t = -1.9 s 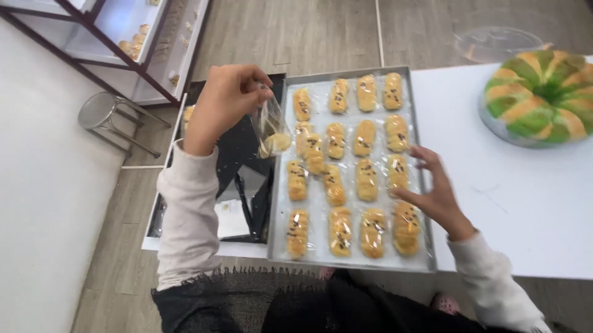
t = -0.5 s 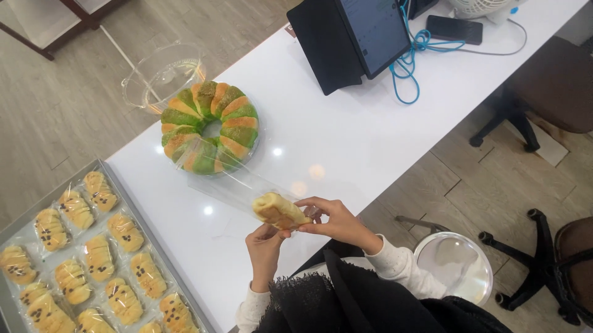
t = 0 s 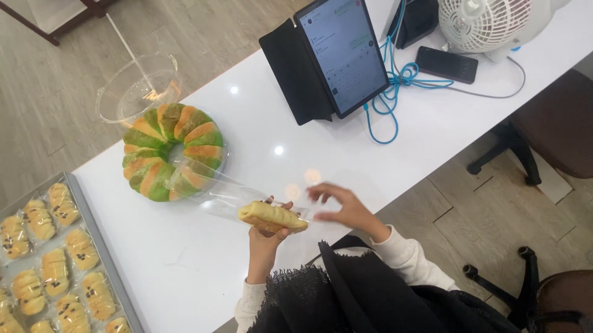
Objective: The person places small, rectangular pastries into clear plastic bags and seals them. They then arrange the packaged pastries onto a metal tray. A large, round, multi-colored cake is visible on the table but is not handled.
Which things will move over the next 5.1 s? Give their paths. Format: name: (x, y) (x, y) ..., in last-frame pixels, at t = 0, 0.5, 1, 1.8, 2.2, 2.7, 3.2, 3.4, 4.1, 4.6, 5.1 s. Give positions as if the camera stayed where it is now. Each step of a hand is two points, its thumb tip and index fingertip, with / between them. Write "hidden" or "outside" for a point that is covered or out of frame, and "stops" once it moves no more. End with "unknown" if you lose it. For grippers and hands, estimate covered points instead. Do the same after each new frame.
pastry in clear plastic bag: (272, 217) (285, 215) (278, 215) (275, 251) (282, 253) (276, 241) (277, 245) (277, 246) (278, 252) (227, 293) outside
left hand: (289, 229)/(273, 198) (303, 223)/(283, 200) (299, 232)/(282, 211) (256, 247)/(247, 222) (301, 256)/(290, 241) (255, 243)/(255, 236) (274, 247)/(268, 240) (274, 253)/(272, 244) (277, 248)/(275, 242) (247, 284)/(241, 281) outside
right hand: (314, 217)/(307, 191) (348, 125)/(356, 102) (327, 177)/(322, 166) (293, 270)/(287, 242) (283, 254)/(279, 230) (280, 233)/(278, 236) (264, 251)/(259, 249) (262, 257)/(258, 251) (269, 251)/(268, 246) (232, 290)/(229, 292) outside

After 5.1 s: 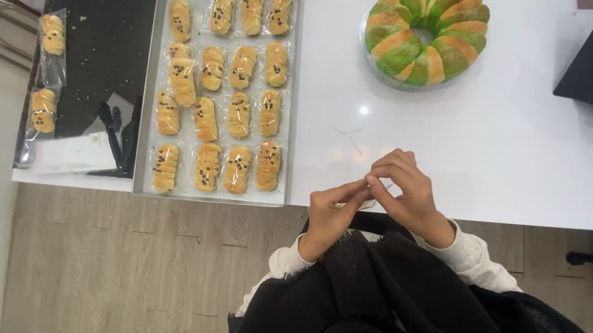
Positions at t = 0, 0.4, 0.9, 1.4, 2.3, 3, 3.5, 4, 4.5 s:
pastry in clear plastic bag: (361, 200) (308, 182) (342, 196) (309, 188) (352, 159) (424, 181) (472, 162) (457, 151) (442, 157)
thin pink adhesive backing strip: hidden hidden hidden (349, 125) hidden hidden (361, 153) stops
left hand: (372, 193)/(371, 180) (336, 187)/(340, 181) (348, 189)/(350, 178) (302, 181)/(299, 167) (322, 156)/(318, 149) (438, 178)/(402, 136) (469, 151)/(464, 146) (440, 174)/(440, 171) (430, 166)/(427, 173)
right hand: (368, 176)/(365, 181) (332, 180)/(330, 178) (345, 175)/(340, 176) (364, 109)/(360, 112) (370, 130)/(381, 140) (447, 158)/(419, 149) (492, 147)/(475, 146) (458, 185)/(457, 178) (458, 164)/(451, 172)

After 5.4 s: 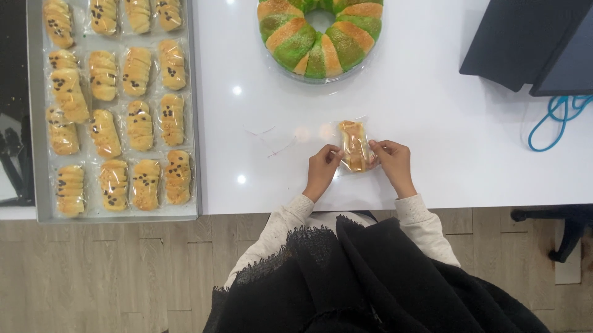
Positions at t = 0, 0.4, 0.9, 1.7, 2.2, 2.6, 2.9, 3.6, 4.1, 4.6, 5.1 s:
pastry in clear plastic bag: (354, 145) (354, 152) (353, 162) (350, 164) (349, 160) (349, 161) (349, 162) (265, 132) (11, 123) outside (28, 59)
pastry in clear plastic bag: (69, 94) (69, 94) (69, 94) (69, 94) (69, 94) (69, 94) (69, 94) (69, 94) (69, 94) (64, 93) (78, 73)
left hand: (340, 153)/(340, 152) (342, 154)/(344, 155) (343, 156)/(345, 158) (340, 158)/(342, 159) (334, 153)/(336, 157) (337, 154)/(334, 156) (335, 156)/(327, 154) (236, 133)/(253, 124) (27, 122)/(25, 104) (2, 111)/(8, 102) (39, 60)/(49, 55)
right hand: (369, 141)/(368, 149) (368, 149)/(368, 152) (372, 157)/(366, 163) (372, 157)/(366, 160) (367, 151)/(364, 154) (364, 150)/(364, 156) (360, 151)/(363, 152) (289, 143)/(288, 127) (67, 70)/(51, 60) (60, 101)/(66, 66) (74, 74)/(74, 30)

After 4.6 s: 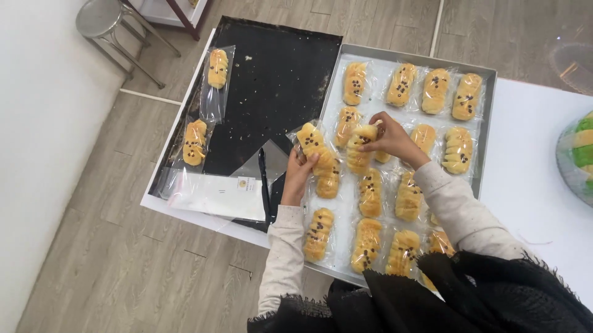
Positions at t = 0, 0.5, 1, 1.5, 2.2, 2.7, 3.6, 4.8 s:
pastry in clear plastic bag: (315, 148) (346, 113) (331, 96) (343, 100) (331, 120) stops
pastry in clear plastic bag: (361, 148) (369, 132) (376, 113) (381, 86) stops
pastry in clear plastic bag: (218, 68) (218, 68) (218, 68) (218, 68) (218, 68) (216, 68) (264, 79) outside
left hand: (321, 152)/(303, 139) (350, 115)/(339, 109) (339, 104)/(325, 95) (346, 106)/(334, 94) (232, 108)/(201, 92) (216, 89)/(213, 85) (239, 52)/(244, 51) outside
right hand: (359, 154)/(371, 126) (370, 133)/(387, 99) (368, 110)/(380, 103) (381, 79)/(406, 55) (355, 136)/(354, 126) (390, 144)/(387, 134) (483, 185)/(493, 166) outside

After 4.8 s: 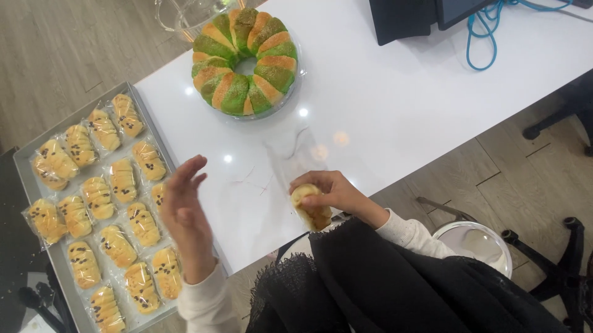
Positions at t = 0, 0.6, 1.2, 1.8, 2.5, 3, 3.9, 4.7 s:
pastry in clear plastic bag: (310, 205) (301, 200) (306, 210) (300, 216) hidden hidden (300, 218) (279, 216)
left hand: (180, 215)/(191, 163) (277, 198)/(283, 190) (282, 200)/(283, 200) (283, 205)/(282, 196) (295, 214)/(290, 203) (301, 219)/(302, 209) (293, 218)/(295, 207) (268, 223)/(263, 209)
right hand: (301, 206)/(291, 185) (309, 193)/(298, 186) (312, 190)/(303, 193) (310, 191)/(303, 197) (275, 213)/(275, 208) (288, 206)/(289, 209) (290, 201)/(288, 206) (332, 167)/(333, 166)

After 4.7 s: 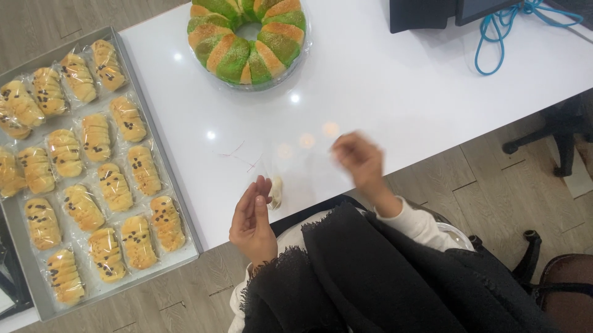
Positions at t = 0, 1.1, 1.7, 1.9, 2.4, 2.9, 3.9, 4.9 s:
pastry in clear plastic bag: (275, 191) (308, 152) (309, 161) (308, 166) (310, 165) (312, 164) (311, 164) (312, 170)
left hand: (261, 198)/(256, 184) (301, 152)/(297, 147) (302, 181)/(306, 181) (298, 180)/(303, 182) (295, 176)/(304, 181) (296, 175)/(305, 182) (296, 174)/(302, 180) (297, 170)/(280, 162)
right hand: (334, 150)/(335, 148) (329, 145)/(326, 138) (333, 176)/(327, 174) (327, 174)/(324, 179) (327, 163)/(327, 173) (328, 159)/(332, 174) (324, 157)/(331, 172) (320, 165)/(323, 165)

